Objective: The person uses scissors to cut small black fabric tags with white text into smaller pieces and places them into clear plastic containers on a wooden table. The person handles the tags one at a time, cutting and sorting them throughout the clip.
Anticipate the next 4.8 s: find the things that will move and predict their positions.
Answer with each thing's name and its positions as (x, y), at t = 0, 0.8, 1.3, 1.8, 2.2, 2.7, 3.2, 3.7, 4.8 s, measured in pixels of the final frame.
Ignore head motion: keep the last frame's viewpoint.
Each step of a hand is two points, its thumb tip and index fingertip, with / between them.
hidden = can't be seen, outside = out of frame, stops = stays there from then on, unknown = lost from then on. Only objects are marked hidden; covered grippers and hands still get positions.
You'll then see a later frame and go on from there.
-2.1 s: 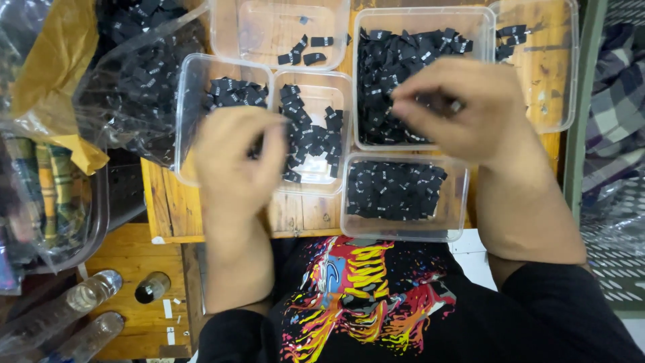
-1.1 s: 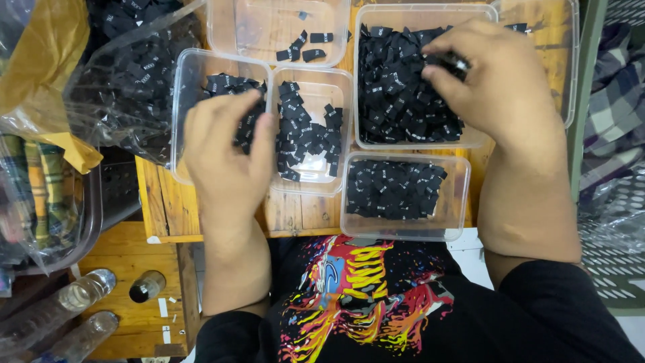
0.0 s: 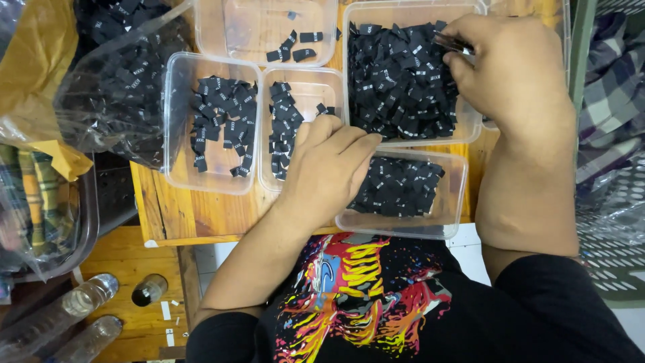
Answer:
black thread snips: (456, 44) (442, 61) (435, 68) (439, 64) (489, 47) (476, 83) (456, 106) (457, 82) (439, 74)
left hand: (371, 150)/(379, 138) (380, 170)/(379, 162) (405, 279)/(413, 262) (377, 217)/(391, 213) (401, 323)/(417, 315) (413, 200)/(410, 208) (377, 135)/(367, 117) (360, 125)/(355, 113) (364, 126)/(357, 107)
right hand: (454, 53)/(448, 32) (459, 64)/(431, 41) (459, 74)/(438, 46) (452, 69)/(435, 45) (431, 62)/(440, 26) (413, 80)/(424, 86) (389, 111)/(399, 104) (396, 97)/(400, 77) (391, 88)/(391, 76)

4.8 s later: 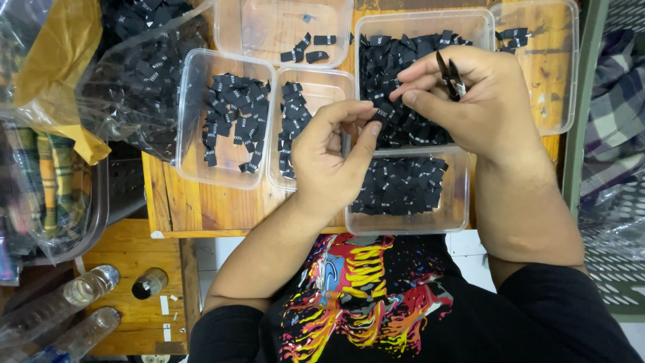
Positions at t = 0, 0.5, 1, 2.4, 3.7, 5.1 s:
black thread snips: (450, 78) (460, 66) (455, 66) (447, 99) (433, 101) (398, 119)
small black fabric tag: (385, 111) (309, 120) (272, 122) hidden hidden hidden
left hand: (375, 125)/(369, 106) (299, 125)/(308, 122) (263, 130)/(265, 125) (391, 130)/(378, 99) (373, 123)/(365, 101) (282, 118)/(325, 105)
right hand: (403, 89)/(403, 78) (410, 79)/(411, 70) (407, 76)/(408, 69) (390, 107)/(394, 95) (386, 113)/(395, 118) (379, 144)/(377, 107)

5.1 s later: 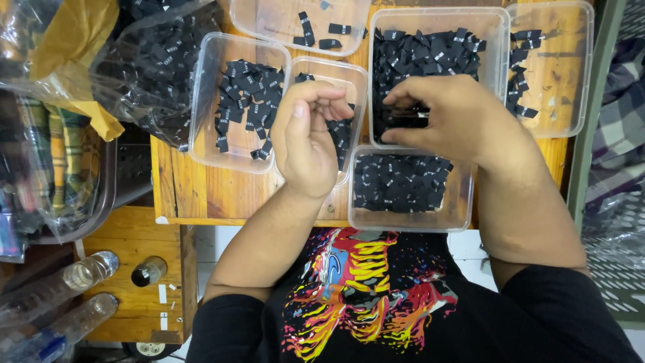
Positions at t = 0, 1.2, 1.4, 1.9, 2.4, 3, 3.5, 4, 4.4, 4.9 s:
black thread snips: (409, 115) (419, 95) (419, 93) (425, 92) (430, 90) (427, 98) (409, 108) (416, 99) (428, 94) (441, 105)
left hand: (297, 106)/(340, 95) (324, 110)/(355, 106) (332, 110)/(360, 109) (361, 110)/(375, 114) (369, 113)/(380, 114) (371, 116)/(382, 117) (377, 114)/(389, 117) (376, 119)/(385, 120) (384, 122)/(392, 124) (393, 125)/(396, 127)
right hand: (389, 139)/(388, 102) (410, 102)/(406, 83) (409, 102)/(404, 84) (410, 98)/(398, 78) (399, 94)/(404, 85) (392, 113)/(399, 95) (402, 115)/(399, 105) (404, 103)/(396, 93) (399, 97)/(401, 86) (394, 109)/(396, 103)

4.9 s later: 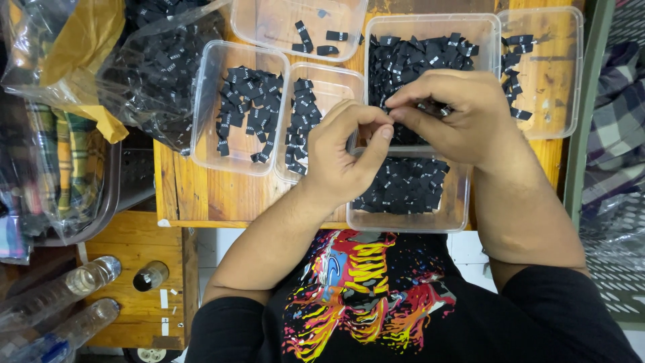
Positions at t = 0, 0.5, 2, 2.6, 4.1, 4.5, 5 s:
black thread snips: (433, 107) (429, 107) (454, 103) (445, 93) (441, 98) (451, 96) (455, 95)
left hand: (386, 126)/(390, 128) (389, 124)/(389, 124) (381, 123)/(380, 106) (380, 121)/(383, 113) (376, 117)/(382, 115) (392, 126)/(391, 103) (390, 125)/(390, 105)
right hand: (389, 111)/(390, 105) (389, 108)/(386, 101) (400, 111)/(403, 90) (414, 97)/(411, 84) (404, 108)/(405, 105) (403, 108)/(402, 107) (406, 110)/(404, 93)

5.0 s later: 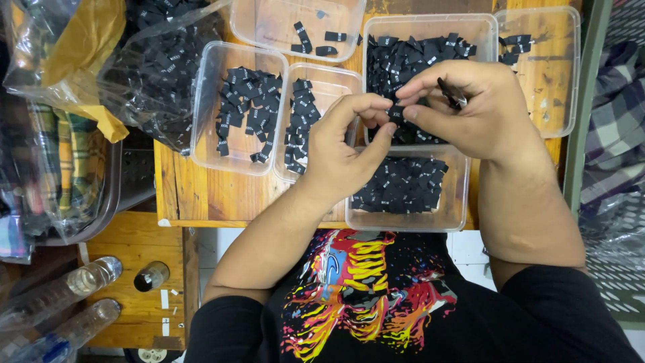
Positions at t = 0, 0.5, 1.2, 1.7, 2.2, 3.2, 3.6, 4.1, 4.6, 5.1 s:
black thread snips: (451, 95) (455, 91) (499, 48) (452, 63) (406, 117) (437, 87) (436, 82) (441, 85) (453, 62) (429, 81)
left hand: (388, 125)/(388, 105) (388, 124)/(387, 106) (198, 117)/(230, 104) (209, 114)/(238, 104) (221, 113)/(247, 102) (306, 116)/(325, 118) (330, 119)/(343, 120) (337, 121)/(350, 119) (270, 132)/(284, 128) (269, 133)/(286, 130)
right hand: (403, 110)/(402, 93) (407, 101)/(405, 91) (466, 46)/(461, 37) (437, 67)/(426, 51) (392, 129)/(384, 114) (407, 96)/(402, 93) (406, 91)/(399, 80) (411, 88)/(402, 82) (431, 72)/(441, 37) (420, 83)/(420, 72)

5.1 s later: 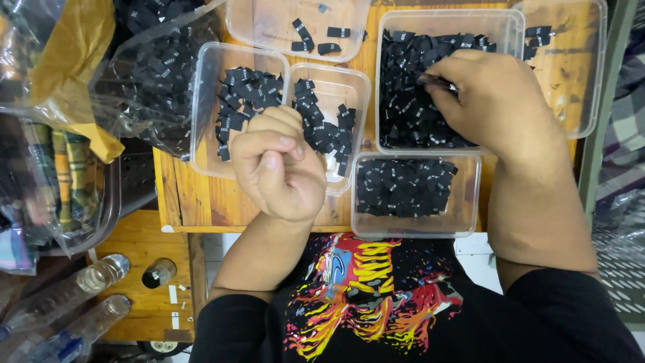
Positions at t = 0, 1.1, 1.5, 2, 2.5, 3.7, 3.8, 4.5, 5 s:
black thread snips: (439, 83) (472, 65) (467, 69) (469, 79) (445, 105) (463, 75) (467, 72) (460, 77) (455, 81)
left hand: (271, 155)/(290, 150) (293, 154)/(311, 149) (308, 155)/(324, 151) (338, 143)/(352, 145) (391, 135)/(394, 129) (395, 135)/(401, 128) (391, 135)/(401, 128) (376, 128)/(385, 126) (377, 129)/(385, 127)
right hand: (430, 84)/(430, 72) (444, 73)/(437, 54) (443, 73)/(432, 61) (437, 91)/(424, 81) (414, 114)/(399, 97) (453, 93)/(445, 87) (445, 95)/(440, 76) (417, 134)/(409, 80) (432, 104)/(431, 74)

